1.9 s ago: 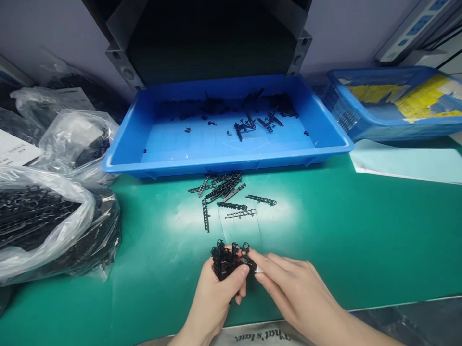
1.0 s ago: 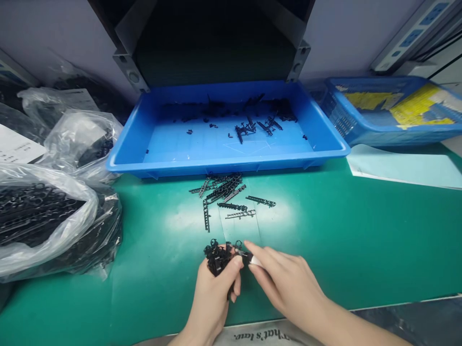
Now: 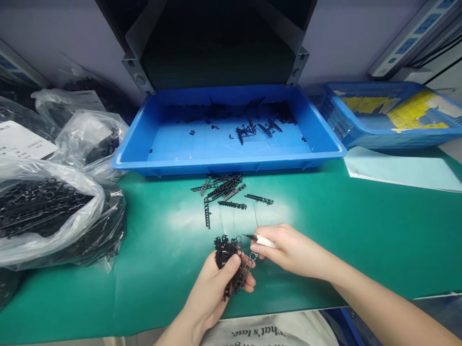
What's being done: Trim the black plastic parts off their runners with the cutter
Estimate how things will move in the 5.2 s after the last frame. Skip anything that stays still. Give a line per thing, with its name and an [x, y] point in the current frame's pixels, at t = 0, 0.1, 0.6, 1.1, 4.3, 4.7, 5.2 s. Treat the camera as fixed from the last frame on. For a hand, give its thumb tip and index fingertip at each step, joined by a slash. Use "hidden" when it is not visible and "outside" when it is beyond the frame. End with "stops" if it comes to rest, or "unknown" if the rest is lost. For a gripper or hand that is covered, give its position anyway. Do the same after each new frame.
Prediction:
white-handled cutter: [263, 240] [262, 240] [256, 258] [253, 260] [285, 230] [275, 241] [252, 258]
black plastic strip: [243, 272] [247, 264] [242, 252] [240, 252] hidden hidden hidden
black plastic strip: [259, 199] [259, 199] [259, 199] [259, 199] [253, 236] [249, 254] [240, 250]
left hand: [245, 254]/[248, 260] [251, 262]/[249, 261] [243, 252]/[240, 253] [242, 252]/[240, 254] [167, 235]/[172, 211] [252, 261]/[255, 256] [245, 254]/[242, 259]
right hand: [251, 244]/[265, 256] [250, 245]/[263, 258] [258, 261]/[243, 244] [254, 263]/[239, 247] [273, 234]/[269, 238] [262, 244]/[257, 248] [255, 260]/[239, 244]

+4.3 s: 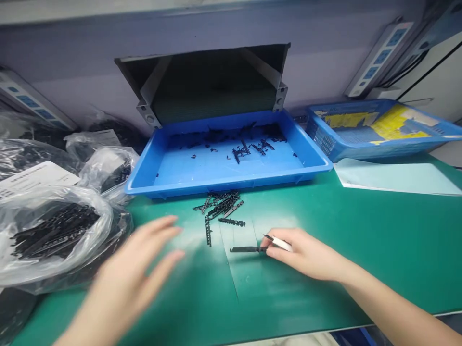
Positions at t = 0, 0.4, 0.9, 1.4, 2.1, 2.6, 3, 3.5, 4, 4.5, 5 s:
white-handled cutter: [279, 243] [271, 255] [251, 274] [248, 274] [249, 221] [253, 250] [242, 269] [240, 270] [234, 265] [233, 203] [249, 247]
bundle of black plastic parts: hidden hidden hidden hidden hidden hidden hidden hidden hidden [191, 280] [213, 276]
black plastic strip: [248, 250] [244, 268] [238, 266] [236, 265] [194, 278] [211, 276] [206, 273] [205, 275] [201, 276] hidden hidden
black plastic strip: [232, 222] [232, 222] [232, 222] [232, 222] [229, 227] [234, 264] [232, 262] [230, 263] [224, 260] hidden hidden
left hand: [171, 252]/[176, 230] [250, 277]/[254, 272] [243, 269]/[242, 275] [240, 269]/[240, 275] [210, 256]/[214, 263] [239, 269]/[238, 265] [233, 264]/[230, 261] [231, 264]/[230, 264] [224, 258]/[224, 264] [205, 261]/[214, 264] [233, 267]/[237, 260]
right hand: [269, 249]/[266, 253] [258, 258]/[255, 264] [253, 276]/[239, 260] [252, 274]/[238, 261] [245, 225]/[247, 227] [242, 256]/[237, 252] [242, 271]/[230, 255] [241, 271]/[230, 256] [234, 267]/[226, 251] [228, 206]/[225, 204] [237, 252]/[246, 262]

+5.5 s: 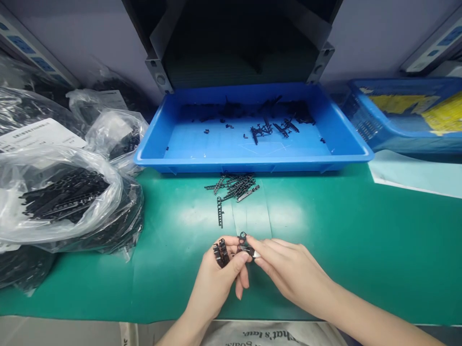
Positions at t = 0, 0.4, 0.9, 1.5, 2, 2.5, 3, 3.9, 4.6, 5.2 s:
white-handled cutter: [256, 255] [254, 255] [251, 255] [253, 184] [276, 239] [262, 251] [261, 254] [258, 255] [245, 186] [270, 216]
bundle of black plastic parts: [221, 254] [222, 255] [218, 254] [216, 256] [232, 258] [227, 254] [226, 254] [226, 258] [221, 257] [223, 206]
black plastic strip: hidden hidden hidden hidden [253, 253] [250, 243] [250, 244] [248, 245] [236, 242] hidden
black plastic strip: [220, 212] [220, 212] [220, 212] [220, 212] [220, 212] [220, 212] [220, 212] [220, 212] [220, 212] [225, 229]
pile of black plastic strips: [238, 186] [238, 186] [238, 186] [238, 186] [238, 186] [238, 186] [238, 186] [238, 186] [232, 189] [253, 218]
left hand: [245, 248]/[245, 251] [244, 249]/[243, 256] [240, 246]/[240, 258] [235, 247]/[238, 256] [257, 259]/[255, 246] [251, 248]/[250, 247] [250, 247]/[246, 245] [249, 248]/[246, 247] [240, 250]/[241, 249] [224, 209]/[226, 204]
right hand: [259, 258]/[244, 240] [259, 256]/[243, 241] [255, 257]/[240, 241] [256, 184]/[248, 180] [261, 241]/[261, 251] [266, 255]/[250, 238] [263, 257]/[249, 238] [261, 258]/[248, 240] [240, 188]/[236, 180] [268, 218]/[257, 205]

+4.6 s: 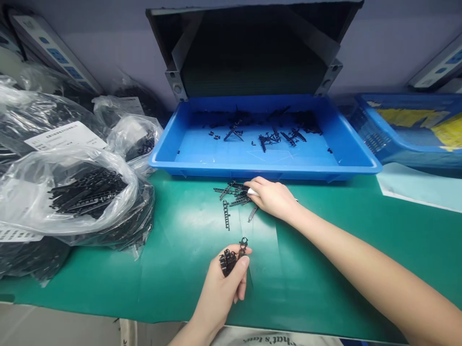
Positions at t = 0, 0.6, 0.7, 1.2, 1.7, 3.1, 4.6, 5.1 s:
white-handled cutter: [253, 192] [277, 223] [283, 227] [287, 243] [271, 260] [257, 246] [255, 258] [253, 260]
bundle of black plastic parts: [229, 260] [231, 210] [230, 209] [244, 257] [238, 253] [206, 252] [220, 257] [221, 258]
black plastic strip: hidden [250, 212] [256, 209] [262, 251] [259, 248] hidden hidden hidden
black plastic strip: [226, 215] [232, 233] [238, 229] [237, 227] [237, 227] [237, 227] [244, 250] [243, 251]
pile of black plastic strips: [240, 194] [260, 224] [264, 224] [267, 219] stops
left hand: [248, 254]/[248, 254] [231, 214]/[233, 209] [233, 210]/[234, 209] [271, 259]/[265, 256] [262, 252]/[257, 254] [223, 242]/[223, 238] [242, 251]/[241, 249] [242, 251]/[239, 257]
right hand: [248, 194]/[244, 185] [275, 225]/[265, 211] [278, 227]/[268, 214] [271, 242]/[272, 251] [274, 264]/[259, 244] [249, 248]/[248, 234] [258, 261]/[245, 243] [257, 261]/[243, 244]

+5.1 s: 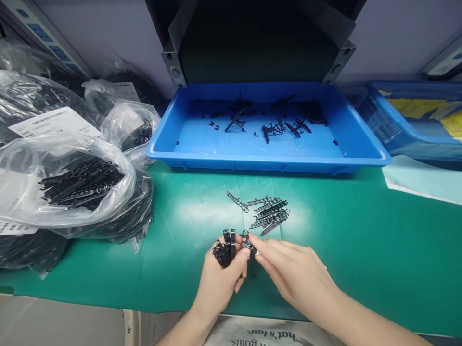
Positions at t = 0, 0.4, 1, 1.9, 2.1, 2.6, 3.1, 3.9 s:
white-handled cutter: [258, 253] [254, 230] [256, 225] [265, 254] [264, 254] [262, 253] [266, 195] [282, 237]
bundle of black plastic parts: [224, 251] [219, 248] [194, 239] [230, 249] [229, 249] [229, 251] [226, 247] [239, 245]
black plastic strip: [246, 243] [235, 245] hidden hidden hidden hidden hidden hidden
black plastic strip: [238, 201] [238, 201] [236, 232] [252, 244] [252, 244] [250, 243] hidden hidden
left hand: [246, 244]/[242, 249] [238, 241]/[241, 252] [213, 231]/[213, 229] [256, 248]/[252, 245] [255, 247]/[250, 245] [252, 245]/[249, 251] [246, 245]/[243, 242] [263, 250]/[260, 253]
right hand: [262, 254]/[246, 237] [257, 231]/[249, 215] [247, 230]/[245, 229] [269, 256]/[252, 239] [267, 256]/[251, 239] [266, 255]/[253, 238] [265, 199]/[266, 198] [273, 241]/[263, 230]

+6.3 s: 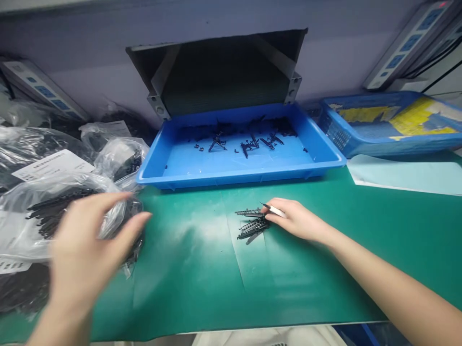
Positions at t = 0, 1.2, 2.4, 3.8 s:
white-handled cutter: [276, 210] [254, 260] [259, 227] [250, 256]
black plastic strip: [250, 212] [244, 252] [210, 240] [228, 252]
black plastic strip: hidden [247, 212] hidden [239, 247]
left hand: [141, 216]/[137, 199] [246, 254]/[243, 252] [223, 238]/[225, 240] [242, 247]/[242, 252]
right hand: [266, 215]/[263, 217] [258, 261]/[244, 245] [253, 229]/[251, 231] [252, 255]/[240, 244]

